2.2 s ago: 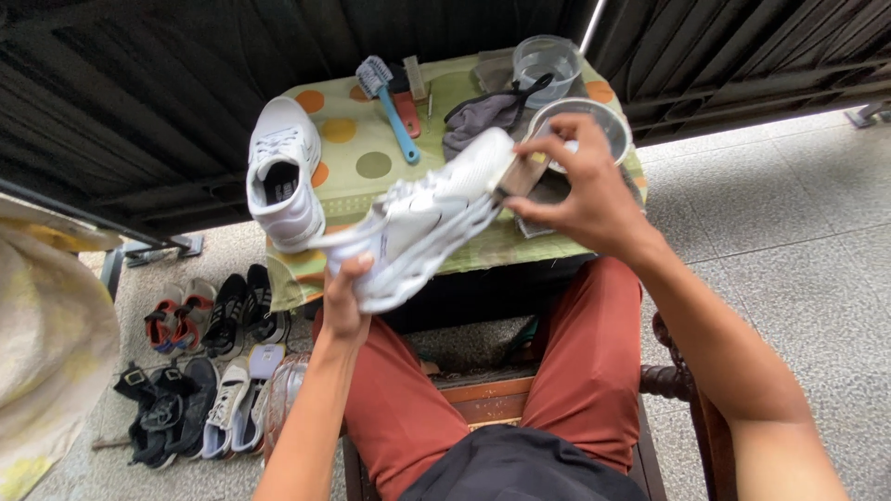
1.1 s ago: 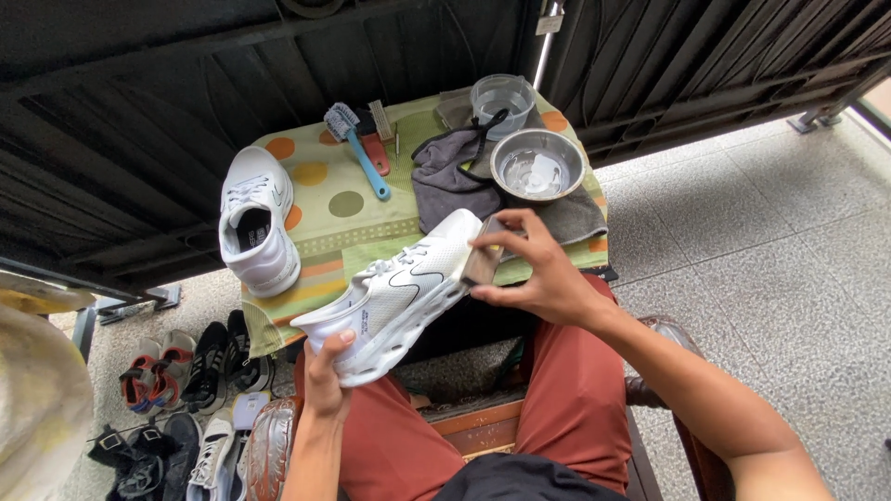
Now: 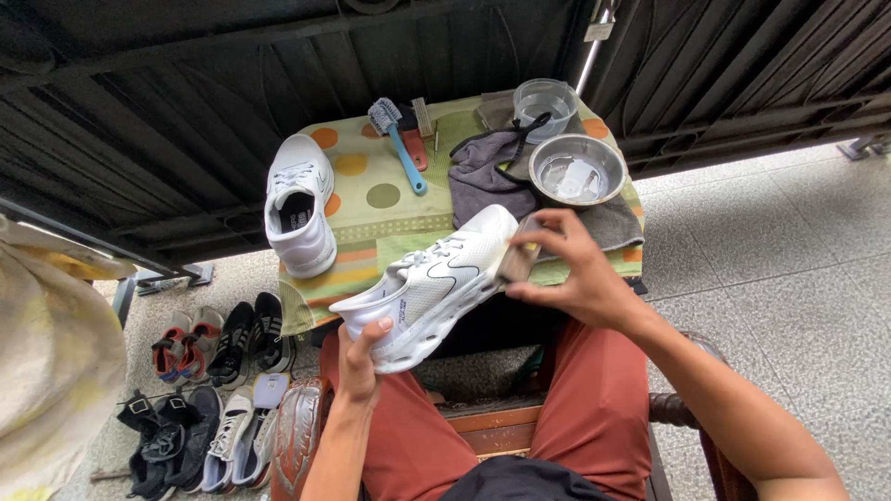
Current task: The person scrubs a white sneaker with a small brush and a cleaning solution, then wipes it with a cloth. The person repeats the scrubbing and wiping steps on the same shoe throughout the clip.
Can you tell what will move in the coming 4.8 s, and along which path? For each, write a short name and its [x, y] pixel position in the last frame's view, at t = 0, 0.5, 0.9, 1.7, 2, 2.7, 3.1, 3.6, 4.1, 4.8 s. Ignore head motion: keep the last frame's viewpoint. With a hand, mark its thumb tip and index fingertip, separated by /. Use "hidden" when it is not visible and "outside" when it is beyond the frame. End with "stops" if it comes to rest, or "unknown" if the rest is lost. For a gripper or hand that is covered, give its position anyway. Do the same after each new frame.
white sneaker: [433, 288] [431, 285] [434, 279] [439, 287] [438, 285] [444, 277] [439, 280] [439, 280] [440, 276] [437, 270]
wooden block scrub brush: [521, 253] [524, 246] [539, 218] [547, 205] [542, 212] [493, 273] [489, 270] [481, 288] [510, 250] [485, 276]
left hand: [390, 317]/[396, 293] [386, 316]/[391, 285] [386, 316]/[389, 280] [375, 323]/[376, 275] [384, 320]/[388, 281] [404, 313]/[401, 287] [410, 315]/[412, 296] [406, 309]/[411, 293] [414, 319]/[411, 297] [408, 315]/[403, 291]
right hand: [510, 297]/[511, 244] [514, 288]/[516, 235] [521, 253]/[535, 206] [540, 224]/[548, 183] [528, 234]/[545, 190] [478, 312]/[485, 263] [477, 302]/[484, 258] [466, 327]/[467, 282] [491, 285]/[502, 245] [478, 316]/[478, 272]

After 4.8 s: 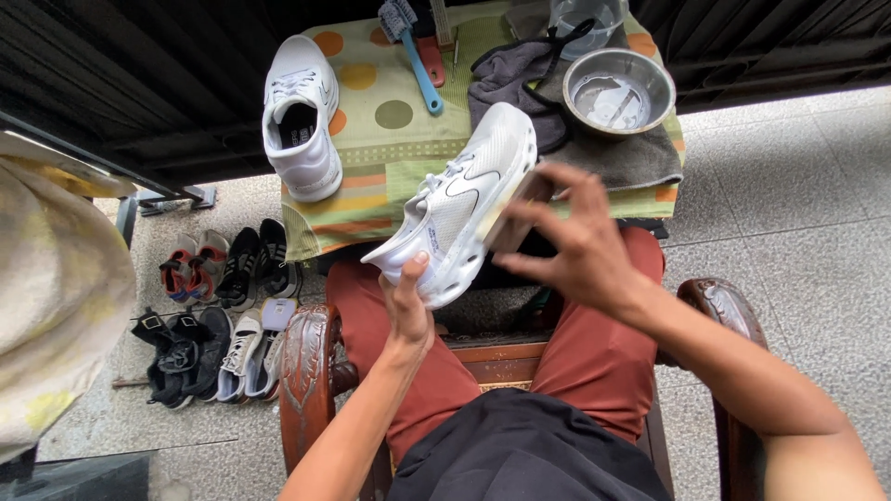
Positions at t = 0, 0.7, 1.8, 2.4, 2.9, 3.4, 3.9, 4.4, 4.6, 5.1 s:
white sneaker: [458, 205] [460, 198] [454, 187] [465, 185] [464, 201] [473, 214] [475, 209] [455, 191] [450, 198] [445, 196]
wooden block scrub brush: [515, 213] [510, 222] [501, 248] [521, 207] [564, 164] [597, 127] [599, 132] [644, 46] [606, 81] [627, 43]
left hand: [425, 252]/[418, 226] [437, 252]/[419, 224] [453, 250]/[424, 218] [445, 252]/[426, 218] [424, 255]/[406, 214] [420, 259]/[420, 220] [419, 257]/[424, 218] [395, 250]/[390, 204] [390, 250]/[380, 202] [388, 249]/[380, 204]
right hand: [503, 258]/[508, 208] [491, 267]/[502, 213] [482, 288]/[488, 239] [500, 249]/[517, 198] [539, 203]/[564, 146] [576, 171]/[595, 110] [593, 159]/[595, 107] [612, 68]/[641, 36] [578, 94]/[608, 71] [594, 54]/[632, 26]

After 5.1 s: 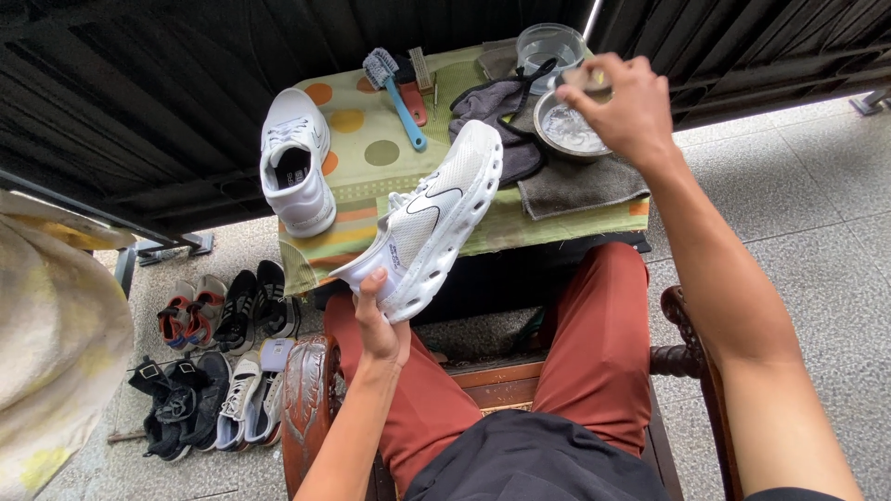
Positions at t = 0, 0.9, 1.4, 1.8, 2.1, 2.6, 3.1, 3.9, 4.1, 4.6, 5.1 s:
white sneaker: [430, 223] [430, 222] [437, 219] [441, 215] [451, 202] [447, 208] [431, 205] [425, 199] [425, 196] [429, 200] [434, 207]
wooden block scrub brush: [582, 81] [516, 156] [476, 228] [464, 250] [473, 241] [469, 261] [464, 283] [455, 298] [448, 312] [455, 286] [479, 247]
left hand: [380, 272]/[372, 233] [389, 261]/[385, 235] [411, 259]/[405, 237] [412, 264]/[402, 239] [425, 256]/[414, 235] [425, 266]/[411, 240] [436, 266]/[406, 237] [438, 267]/[404, 246] [443, 264]/[407, 240] [438, 264]/[411, 238] [428, 263]/[413, 232]
right hand: [554, 92]/[585, 66] [502, 188]/[529, 128] [461, 267]/[472, 210] [460, 290]/[461, 231] [469, 276]/[473, 215] [466, 300]/[467, 239] [462, 329]/[454, 278] [448, 342]/[435, 295] [439, 343]/[429, 311] [447, 330]/[441, 291] [465, 292]/[471, 239]

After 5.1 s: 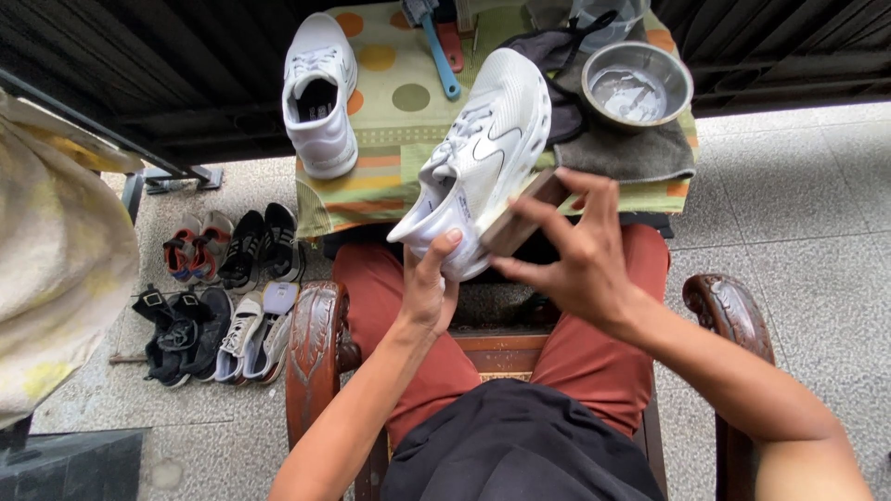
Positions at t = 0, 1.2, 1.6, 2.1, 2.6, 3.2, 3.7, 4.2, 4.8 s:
white sneaker: [477, 163] [483, 186] [481, 175] [471, 173] [481, 175] [469, 191] [470, 196] stops
wooden block scrub brush: [522, 213] [513, 227] [529, 204] [534, 199] [506, 229] [562, 161] [545, 199] [570, 179] [610, 143]
left hand: [465, 223]/[449, 188] [447, 237]/[438, 209] [447, 219]/[435, 184] [446, 231]/[425, 201] [455, 227]/[433, 197] [434, 239]/[420, 207] [428, 242]/[418, 209] [418, 239]/[412, 204] [420, 235]/[420, 194]
right hand: [498, 259]/[516, 202] [495, 276]/[507, 216] [507, 254]/[524, 198] [511, 241]/[529, 185] [491, 271]/[502, 214] [538, 204]/[565, 147] [520, 239]/[541, 182] [539, 225]/[568, 162] [594, 180]/[610, 112]

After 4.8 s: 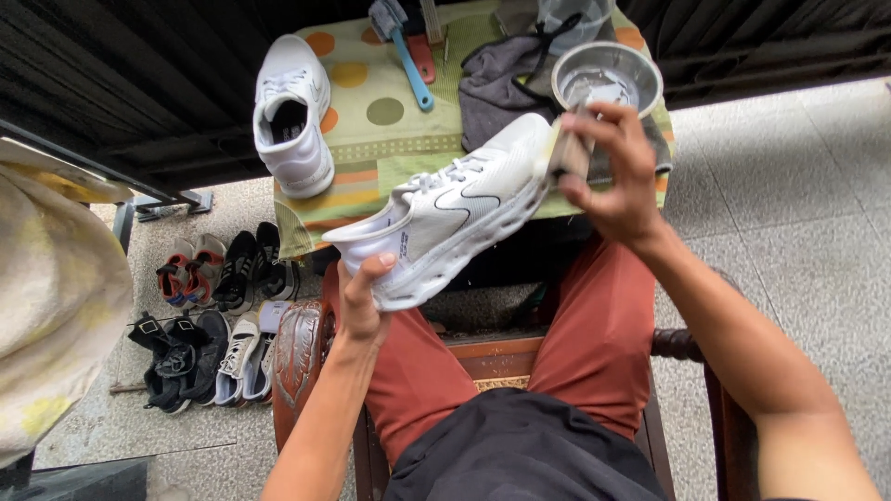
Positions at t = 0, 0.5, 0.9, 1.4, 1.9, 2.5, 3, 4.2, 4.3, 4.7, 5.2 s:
white sneaker: [445, 214] [449, 215] [464, 221] [451, 209] [442, 203] [446, 202] [431, 196] [447, 188] [439, 189] [455, 190] [455, 188]
wooden block scrub brush: [569, 150] [581, 150] [592, 130] [563, 150] [517, 194] [556, 150] [497, 210] [496, 194] [460, 254] [492, 224] [469, 261]
left hand: [392, 254]/[392, 212] [388, 257]/[386, 209] [395, 262]/[398, 216] [396, 254]/[395, 215] [396, 245]/[391, 217] [402, 248]/[396, 220] [387, 238]/[404, 217] [413, 235]/[409, 214] [405, 231]/[406, 208] [426, 249]/[417, 214] [435, 249]/[426, 217]
right hand: [557, 188]/[567, 119] [579, 187]/[575, 113] [598, 146]/[594, 96] [540, 183]/[567, 120] [488, 240]/[497, 189] [526, 189]/[549, 138] [485, 252]/[489, 210] [476, 236]/[488, 185] [452, 300]/[445, 249] [480, 264]/[485, 211] [459, 310]/[456, 261]

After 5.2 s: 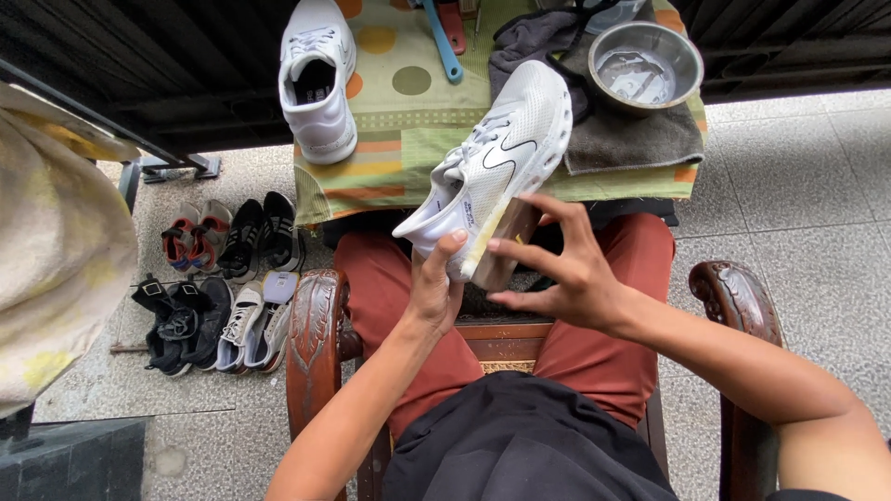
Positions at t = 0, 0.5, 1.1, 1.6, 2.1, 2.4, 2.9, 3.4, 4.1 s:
white sneaker: [490, 168] [488, 162] [476, 143] [482, 151] [480, 145] [478, 144] [476, 143] [465, 137] [489, 135]
wooden block scrub brush: [503, 244] [509, 237] [490, 227] [493, 245] [507, 229] [497, 241] [507, 232] [523, 220] [520, 200]
left hand: [466, 229]/[456, 196] [469, 223]/[452, 193] [460, 203]/[439, 173] [473, 211]/[448, 182] [478, 212]/[453, 178] [479, 211]/[454, 175] [479, 210]/[450, 176] [470, 203]/[439, 170] [465, 192]/[442, 158]
right hand: [487, 293]/[490, 243] [494, 283]/[503, 228] [478, 277]/[483, 224] [476, 291]/[478, 246] [486, 272]/[492, 231] [478, 286]/[480, 247] [485, 275]/[494, 234] [498, 258]/[502, 221] [495, 251]/[506, 194]

